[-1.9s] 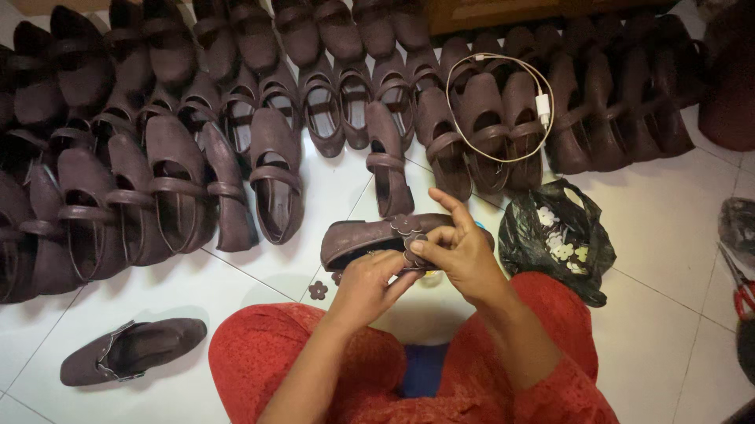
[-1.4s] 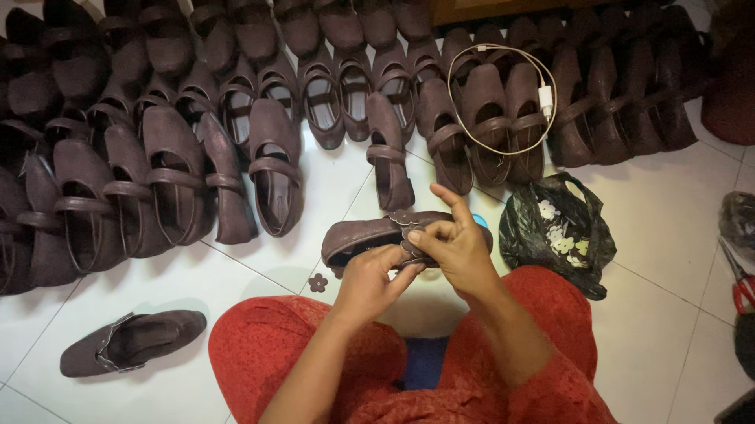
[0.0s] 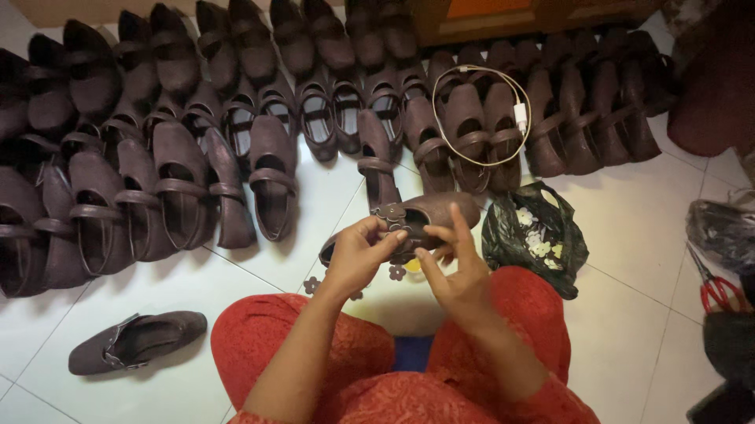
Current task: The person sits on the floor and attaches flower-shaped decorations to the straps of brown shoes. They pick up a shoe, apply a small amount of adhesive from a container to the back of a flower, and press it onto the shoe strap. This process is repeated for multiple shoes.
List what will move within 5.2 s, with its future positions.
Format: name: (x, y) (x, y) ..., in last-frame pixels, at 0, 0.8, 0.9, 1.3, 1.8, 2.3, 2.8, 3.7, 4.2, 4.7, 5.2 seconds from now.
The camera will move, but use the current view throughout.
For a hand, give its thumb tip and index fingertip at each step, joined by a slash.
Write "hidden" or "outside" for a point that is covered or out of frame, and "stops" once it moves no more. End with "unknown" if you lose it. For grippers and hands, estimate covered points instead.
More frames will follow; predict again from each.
brown strap shoe: (403, 228) (403, 222) (404, 220) (405, 225) (404, 224) (422, 218) (434, 212) (430, 207) (428, 208) (425, 215) (420, 215)
brown flower decoration: (403, 241) (408, 236) (408, 235) (409, 235) (405, 228) (413, 235) (421, 242) (418, 233) (413, 231) (417, 236) (423, 233)
left hand: (401, 235)/(398, 239) (407, 230)/(402, 236) (410, 227)/(405, 233) (411, 227)/(405, 235) (406, 224)/(402, 231) (412, 226)/(413, 230) (395, 201)/(413, 217) (372, 200)/(399, 203) (415, 232)/(408, 211) (430, 265)/(424, 244) (436, 253)/(427, 239)
right hand: (421, 246)/(459, 195) (420, 231)/(447, 181) (421, 230)/(447, 178) (407, 260)/(440, 179) (407, 256)/(437, 183) (443, 209)/(518, 163) (456, 199)/(519, 152) (456, 188)/(511, 148) (449, 191)/(504, 151) (450, 194)/(488, 154) (459, 175)/(464, 157)

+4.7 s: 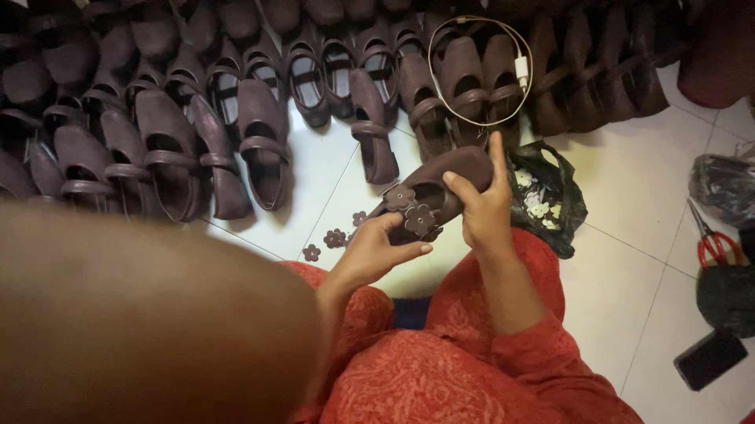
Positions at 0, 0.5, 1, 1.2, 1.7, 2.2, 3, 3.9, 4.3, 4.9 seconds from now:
brown strap shoe: (427, 198) (422, 197) (408, 230) (403, 228) (407, 232) (407, 218) (414, 218) (390, 202) (382, 191) (367, 173)
brown flower decoration: (419, 219) (425, 216) (419, 239) (406, 249) (407, 258) (415, 245) (434, 226) (421, 191) (408, 193) (412, 179)
left hand: (430, 249)/(425, 227) (436, 237)/(429, 222) (404, 250)/(393, 265) (385, 240)/(394, 253) (388, 227)/(395, 238) (393, 211)/(404, 223) (397, 255)/(400, 234) (403, 239)/(368, 199) (387, 236)/(332, 191) (387, 229)/(314, 195)
right hand: (453, 177)/(494, 135) (463, 157)/(469, 136) (442, 176)/(444, 154) (448, 193)/(449, 171) (465, 206)/(475, 180) (479, 190)/(485, 166) (464, 171)/(495, 132) (424, 193)/(437, 163) (407, 208)/(491, 154) (398, 198)/(454, 145)

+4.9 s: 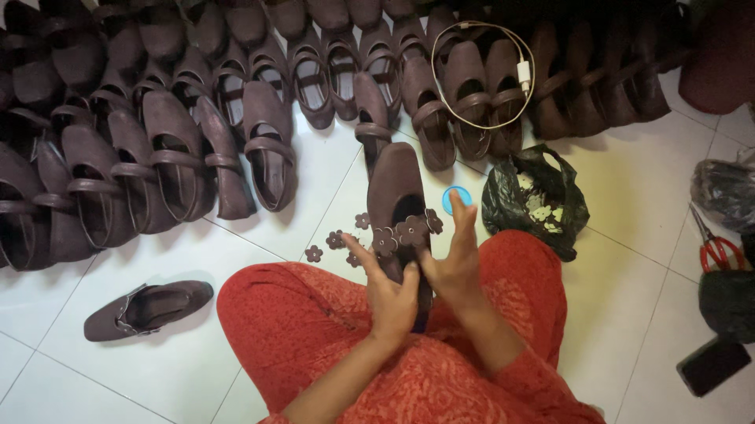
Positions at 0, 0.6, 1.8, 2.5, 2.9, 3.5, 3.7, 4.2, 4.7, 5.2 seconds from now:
brown strap shoe: (400, 230) (402, 209) (431, 123) (434, 68) (156, 131) (311, 155) stops
brown strap shoe: (373, 122) (373, 122) (373, 122) (373, 122) (373, 122) (373, 122) (373, 122) outside outside outside
brown flower decoration: (433, 221) (424, 191) (484, 71) outside hidden hidden hidden hidden hidden hidden
left hand: (412, 267)/(342, 237) (397, 232)/(343, 194) (443, 121)/(414, 78) (459, 32)/(419, 19) (229, 60)/(226, 82) (327, 80)/(342, 125) outside outside outside outside
right hand: (420, 238)/(473, 196) (407, 215)/(457, 200) (475, 81)/outside outside outside outside outside outside outside outside

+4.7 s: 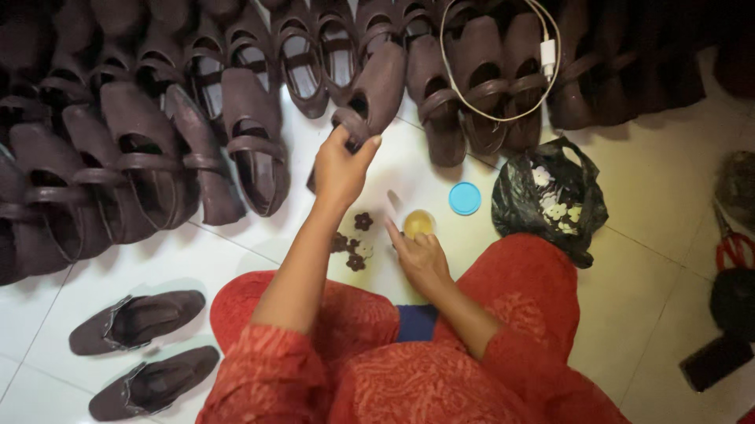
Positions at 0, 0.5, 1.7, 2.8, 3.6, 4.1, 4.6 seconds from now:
brown strap shoe: (357, 115) (338, 202) (346, 211) (383, 223) (363, 212) stops
brown flower decoration with white back: hidden hidden (404, 231) (398, 240) (378, 224) (382, 226) (387, 224)
left hand: (376, 138)/(360, 134) (356, 223)/(338, 219) (363, 231)/(346, 223) (387, 238)/(385, 240) (368, 230)/(370, 230) (371, 230)/(373, 231) (376, 228)/(377, 231)
right hand: (408, 240)/(391, 210) (395, 235)/(377, 205) (408, 244)/(412, 203) (428, 236)/(442, 204) (417, 240)/(425, 213) (415, 236)/(428, 220) (423, 234)/(431, 232)

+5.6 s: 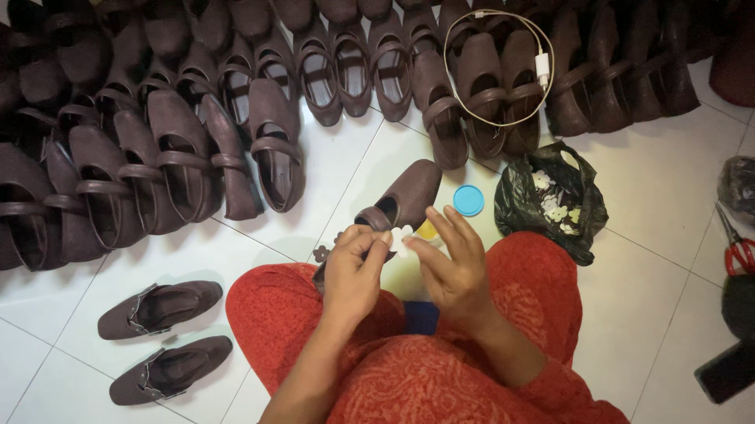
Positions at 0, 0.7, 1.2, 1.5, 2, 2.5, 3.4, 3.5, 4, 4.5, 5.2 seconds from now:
brown strap shoe: (383, 217) (389, 219) (391, 220) (403, 227) (408, 234) (410, 236) (404, 221) stops
brown flower decoration with white back: (401, 239) (406, 243) (405, 244) (412, 254) (414, 258) (425, 257) (411, 254) stops
left hand: (387, 238)/(389, 243) (389, 238)/(391, 247) (391, 238)/(391, 252) (395, 245)/(398, 254) (400, 244)/(405, 253) (385, 232)/(400, 219) (374, 224)/(381, 193) (374, 223)/(380, 191) (377, 221)/(379, 183) (379, 220)/(380, 184) (411, 247)/(378, 185)
right hand: (423, 252)/(407, 236) (425, 255)/(402, 243) (443, 260)/(423, 246) (433, 252)/(444, 217) (430, 259)/(448, 220) (443, 260)/(445, 205) (430, 257)/(432, 204) (429, 257)/(430, 203) (427, 257)/(426, 202) stops

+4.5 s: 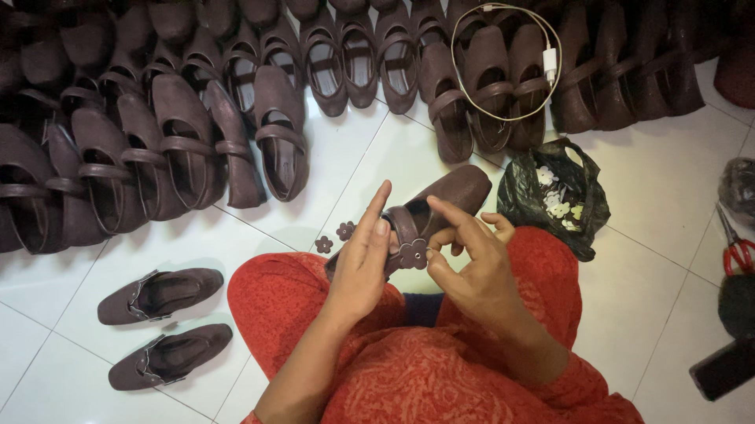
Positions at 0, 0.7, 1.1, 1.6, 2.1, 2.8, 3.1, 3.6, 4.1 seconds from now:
brown strap shoe: (409, 223) (408, 222) (408, 223) (402, 214) (413, 213) (419, 202) (411, 201) (408, 207) (413, 219)
brown flower decoration with white back: (413, 253) (415, 252) (413, 251) (406, 239) (413, 245) (423, 231) (415, 228) (419, 226) (425, 230)
left hand: (383, 221)/(384, 184) (413, 247)/(383, 185) (418, 253)/(384, 182) (409, 243)/(372, 180) (416, 250)/(386, 186) (428, 239)/(385, 169) (425, 242)/(368, 161) (424, 233)/(408, 151) (425, 242)/(402, 177)
right hand: (429, 257)/(429, 203) (426, 256)/(427, 203) (424, 256)/(427, 203) (422, 250)/(453, 193) (415, 256)/(467, 182) (428, 239)/(476, 177) (449, 230)/(521, 171) (427, 238)/(427, 168) (434, 241)/(462, 154)

